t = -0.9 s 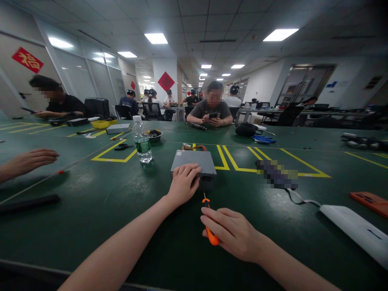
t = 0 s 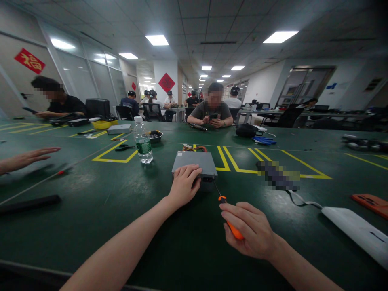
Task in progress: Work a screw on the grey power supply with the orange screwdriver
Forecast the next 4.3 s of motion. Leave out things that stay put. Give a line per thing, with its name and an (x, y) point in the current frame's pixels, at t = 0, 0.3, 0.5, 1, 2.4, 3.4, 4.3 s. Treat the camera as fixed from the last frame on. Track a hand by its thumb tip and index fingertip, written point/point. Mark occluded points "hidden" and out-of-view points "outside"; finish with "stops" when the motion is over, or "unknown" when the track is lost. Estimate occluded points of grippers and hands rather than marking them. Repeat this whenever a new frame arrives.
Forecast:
right hand: (227, 224)/(220, 216) (230, 224)/(222, 216) (231, 223)/(223, 216) (225, 234)/(218, 218) (226, 244)/(218, 225) (230, 245)/(218, 223) (228, 241)/(223, 223)

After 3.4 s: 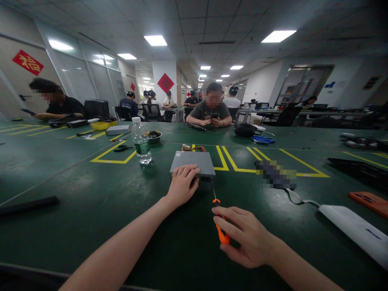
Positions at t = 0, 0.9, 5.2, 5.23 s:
orange and black screwdriver: (219, 215) (223, 213) (226, 211) (226, 211)
right hand: (225, 245)/(214, 223) (223, 241)/(219, 223) (224, 234)/(223, 216) (224, 234)/(223, 216)

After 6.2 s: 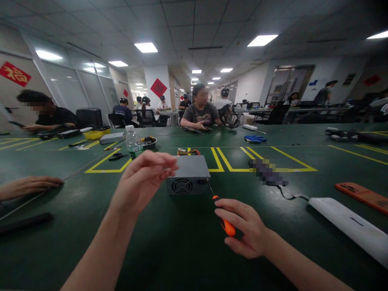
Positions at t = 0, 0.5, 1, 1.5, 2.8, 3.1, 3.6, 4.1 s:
orange and black screwdriver: (221, 211) (219, 212) (218, 212) (214, 214) stops
left hand: (165, 161)/(172, 157) (191, 185)/(192, 173) stops
right hand: (227, 239)/(215, 214) (220, 235)/(216, 218) (224, 239)/(213, 227) (220, 236)/(210, 224) (220, 236)/(215, 226) (221, 243)/(211, 226) (219, 241)/(210, 224) (219, 241)/(213, 223)

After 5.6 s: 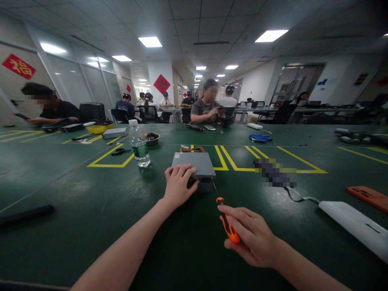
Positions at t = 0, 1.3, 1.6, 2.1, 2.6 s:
right hand: (229, 241)/(223, 223) (230, 238)/(221, 224) (231, 229)/(229, 219) (232, 229)/(230, 220) (230, 236)/(230, 220)

